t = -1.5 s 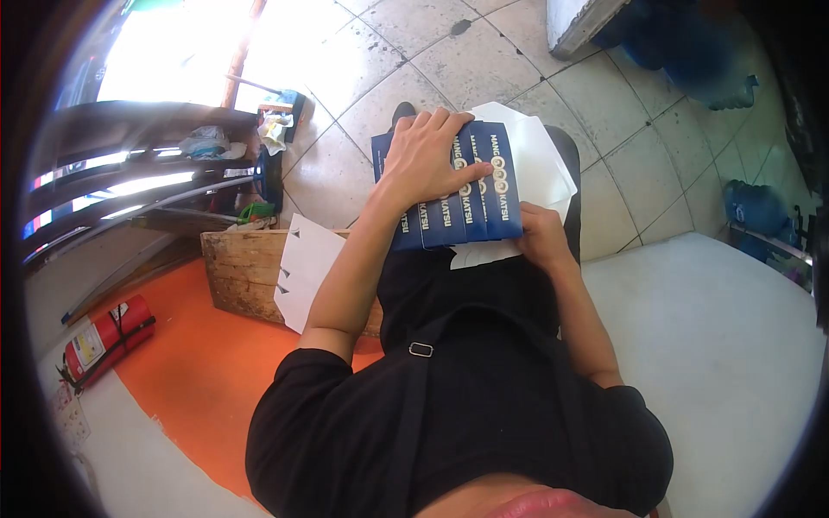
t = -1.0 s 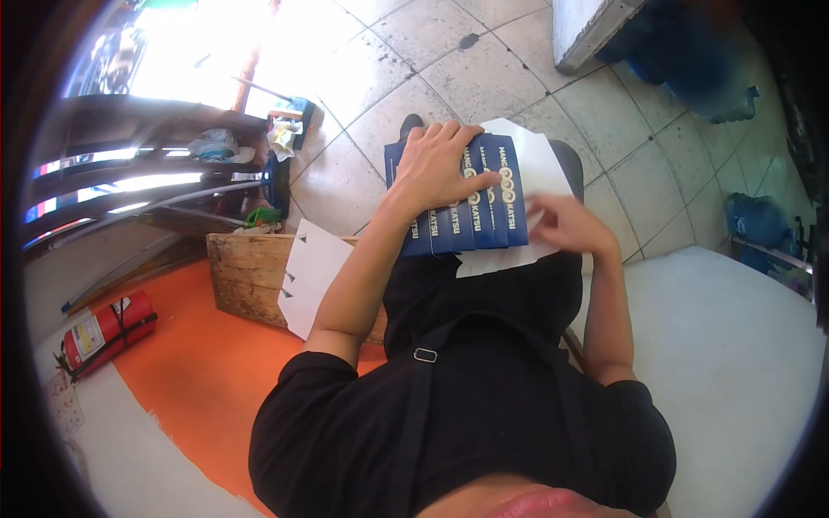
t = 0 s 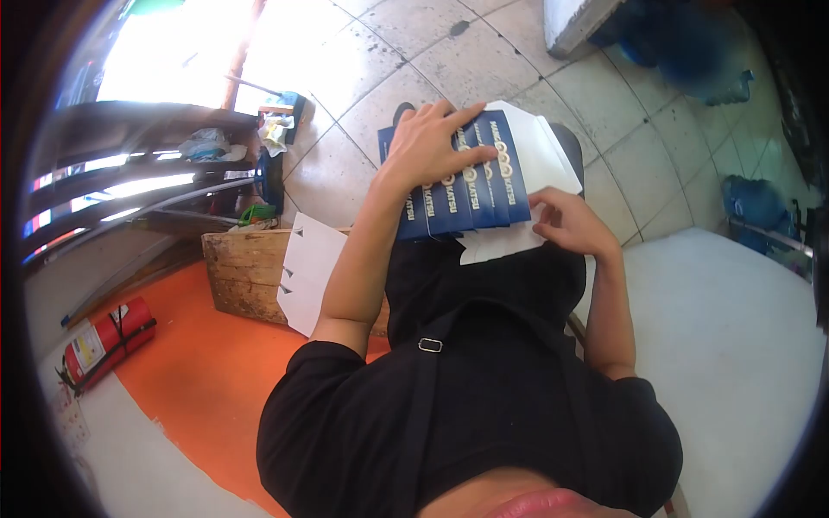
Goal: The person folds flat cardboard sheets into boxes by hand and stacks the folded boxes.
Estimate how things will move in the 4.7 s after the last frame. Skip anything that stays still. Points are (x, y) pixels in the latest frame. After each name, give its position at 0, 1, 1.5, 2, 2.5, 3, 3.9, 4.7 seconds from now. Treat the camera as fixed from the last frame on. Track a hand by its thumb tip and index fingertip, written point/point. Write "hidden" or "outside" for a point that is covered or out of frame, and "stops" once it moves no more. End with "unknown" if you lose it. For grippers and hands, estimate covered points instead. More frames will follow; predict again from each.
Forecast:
stack of folded blue boxes: (460, 188) (461, 186) (461, 205) (451, 183) (446, 185) (444, 190) (441, 193) (359, 352)
blue, orange and white cardboard box blank: (311, 272) (311, 272) (311, 272) (311, 272) (311, 272) (317, 288) (316, 276) (293, 38)
left hand: (491, 155)/(477, 105) (496, 168)/(480, 108) (510, 188)/(503, 126) (338, 214)/(299, 210) (331, 231)/(293, 232) (342, 228)/(317, 238) (295, 231)/(290, 231) (489, 172)/(421, 92)
right hand: (534, 227)/(526, 207) (497, 235)/(496, 216) (510, 254)/(511, 237) (534, 253)/(531, 227) (544, 213)/(538, 190) (543, 212)/(533, 188) (552, 207)/(540, 183) (474, 159)/(467, 88)

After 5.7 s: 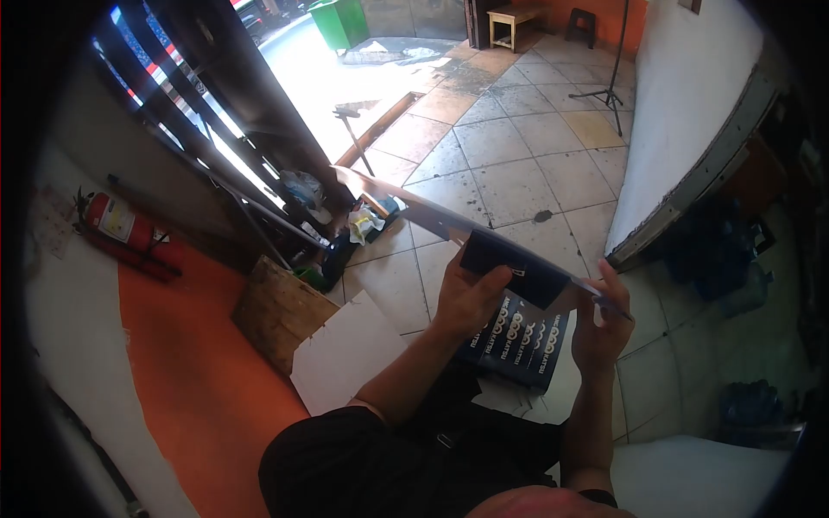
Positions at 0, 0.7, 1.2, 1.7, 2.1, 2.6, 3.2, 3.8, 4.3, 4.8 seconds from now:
blue, orange and white cardboard box blank: (486, 246) (432, 261) (430, 252) (594, 215) (561, 268) (613, 283) (617, 268) (625, 265) (542, 235) (512, 269)
left hand: (499, 270)/(500, 244) (541, 300)/(525, 269) (543, 315)/(535, 275) (555, 317)/(562, 296) (558, 341)/(575, 325) (562, 350)/(598, 289) (562, 291)/(552, 217) (552, 307)/(559, 275) (573, 333)/(571, 301) (562, 340)/(564, 309)
right hand: (580, 290)/(583, 278) (565, 310)/(552, 280) (549, 333)/(566, 282) (568, 321)/(616, 270) (589, 342)/(609, 323) (608, 326)/(628, 301) (608, 344)/(655, 317) (620, 363)/(689, 305) (571, 325)/(606, 288) (587, 377)/(587, 324)

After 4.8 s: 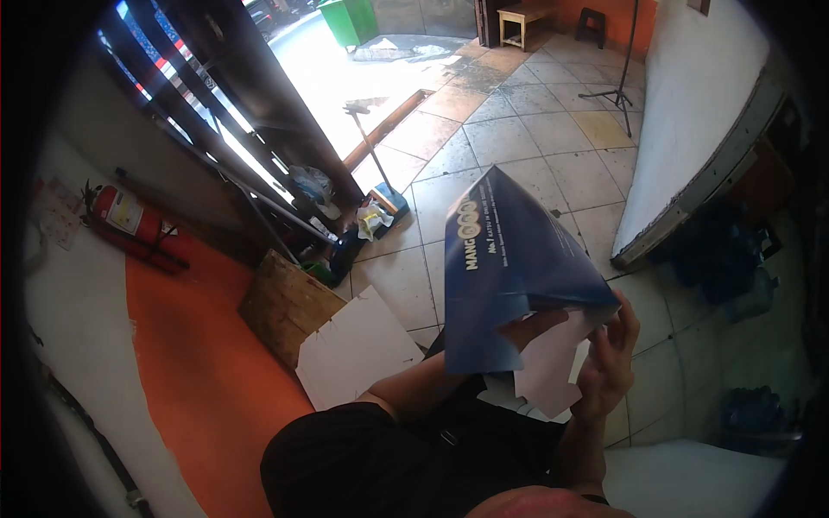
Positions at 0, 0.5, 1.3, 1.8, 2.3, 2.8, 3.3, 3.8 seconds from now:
blue, orange and white cardboard box blank: (521, 265) (532, 267) (566, 250) (560, 263) (562, 271) (583, 279) stops
left hand: (568, 338)/(571, 308) (559, 300)/(562, 264) (537, 307)/(555, 305) (544, 308)/(575, 252) (541, 320)/(570, 305) (517, 293)/(536, 296) (546, 289)/(556, 247) (544, 293)/(555, 246)
right hand: (592, 375)/(594, 323) (557, 339)/(574, 313) (591, 333)/(636, 295) (580, 308)/(600, 300) (615, 315)/(647, 281) (667, 346)/(650, 278) (609, 350)/(638, 290) (600, 351)/(631, 305)

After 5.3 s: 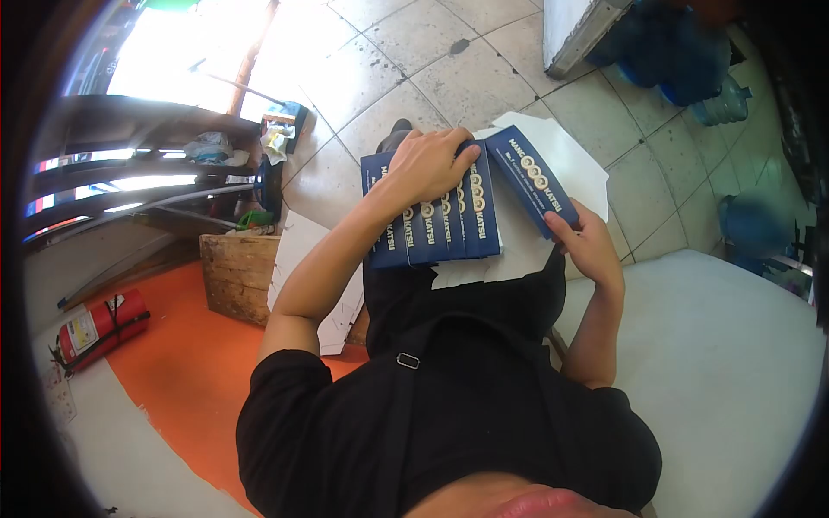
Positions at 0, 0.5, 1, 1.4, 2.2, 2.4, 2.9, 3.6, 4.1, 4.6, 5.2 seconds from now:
stack of folded blue boxes: (434, 214) (426, 216) (424, 213) (427, 208) (413, 210) (423, 213) (422, 211) (428, 207) (414, 198) (410, 199) (415, 238)
blue, orange and white cardboard box blank: (538, 188) (516, 191) (509, 192) (505, 192) (501, 191) (497, 192) (501, 191) (513, 203) stops
blue, orange and white cardboard box blank: (301, 253) (301, 253) (301, 253) (301, 253) (301, 253) (301, 253) (301, 253) (301, 253) (314, 286) (319, 283) (286, 296)
left hand: (475, 149)/(467, 141) (474, 149)/(459, 141) (486, 176)/(457, 138) (485, 174)/(469, 132) (485, 191)/(467, 132) (486, 190)/(466, 131) (485, 191)/(465, 132) (440, 148)/(434, 103) (329, 235)/(290, 232) (282, 250)/(275, 243) (265, 264)/(270, 255)
right hand: (548, 212)/(550, 217) (514, 225)/(514, 233) (510, 243)/(507, 229) (506, 244)/(505, 233) (506, 246)/(499, 233) (498, 251)/(489, 238) (518, 210)/(505, 209) (500, 232)/(489, 227) (523, 189)/(518, 202) (519, 188)/(519, 196) (524, 176)/(548, 134)

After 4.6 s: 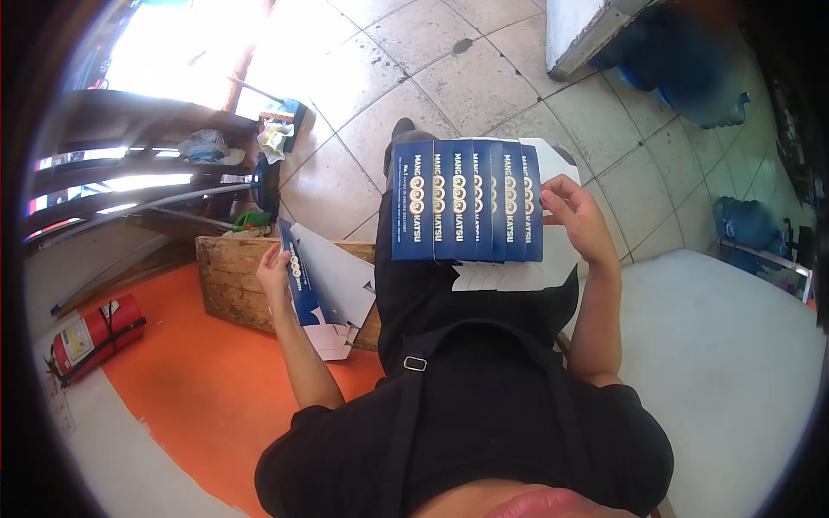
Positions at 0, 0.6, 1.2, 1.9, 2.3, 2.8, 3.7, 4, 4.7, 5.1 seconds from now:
stack of folded blue boxes: (466, 202) (504, 278) stops
blue, orange and white cardboard box blank: (324, 285) (293, 299) (504, 89) (395, 147) (330, 145) (350, 81) (630, 127) (506, 115) (525, 143) (536, 155)
left hand: (286, 251)/(278, 244) (272, 265)/(276, 257) (504, 192)/(525, 169) (435, 152)/(414, 122) (473, 168)/(434, 132) (476, 152)/(462, 119) (503, 211)/(510, 171) (474, 227)/(487, 196) (490, 222)/(500, 100) (493, 236)/(517, 121)
right hand: (543, 191)/(540, 199) (550, 181)/(571, 142) (479, 238)/(529, 135) (547, 172)/(557, 131) (503, 206)/(510, 136) (487, 199)/(517, 149) (599, 186)/(576, 118) (529, 208)/(562, 186) (525, 212)/(537, 189) (542, 204)/(557, 168)

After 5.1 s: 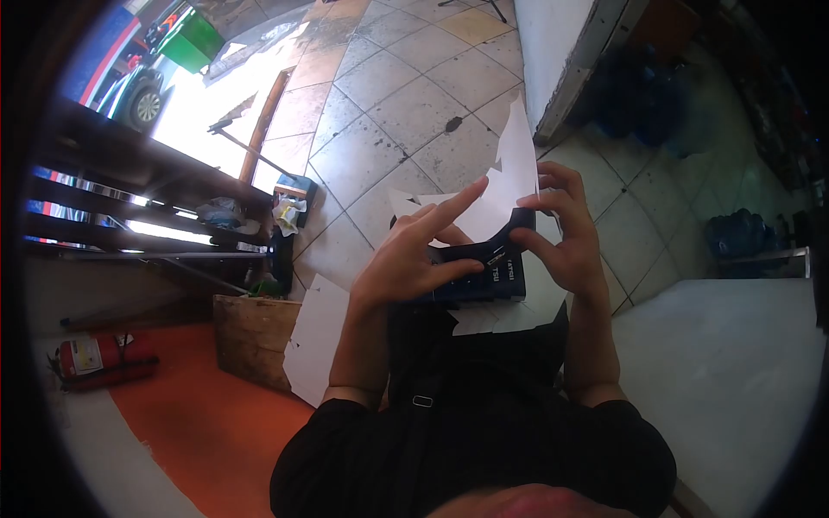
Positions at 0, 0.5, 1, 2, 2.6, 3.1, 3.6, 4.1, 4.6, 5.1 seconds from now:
blue, orange and white cardboard box blank: (492, 201) (489, 200) (490, 205) (487, 193) (463, 201) (407, 136) (374, 171) (430, 177) (464, 175) (456, 200)
left hand: (474, 273)/(480, 180) (473, 269)/(476, 170) (470, 271)/(473, 169) (477, 238)/(424, 142) (393, 216)/(399, 212) (420, 207)/(380, 176) (424, 216)/(410, 190) (469, 210)/(458, 185) (511, 247)/(505, 212) (474, 248)/(500, 224)
right hand: (511, 244)/(518, 212) (504, 244)/(512, 209) (521, 240)/(520, 218) (498, 266)/(497, 215) (556, 244)/(563, 180) (445, 256)/(477, 179) (477, 266)/(469, 234) (492, 255)/(489, 212) (506, 246)/(525, 219) (507, 260)/(515, 218)

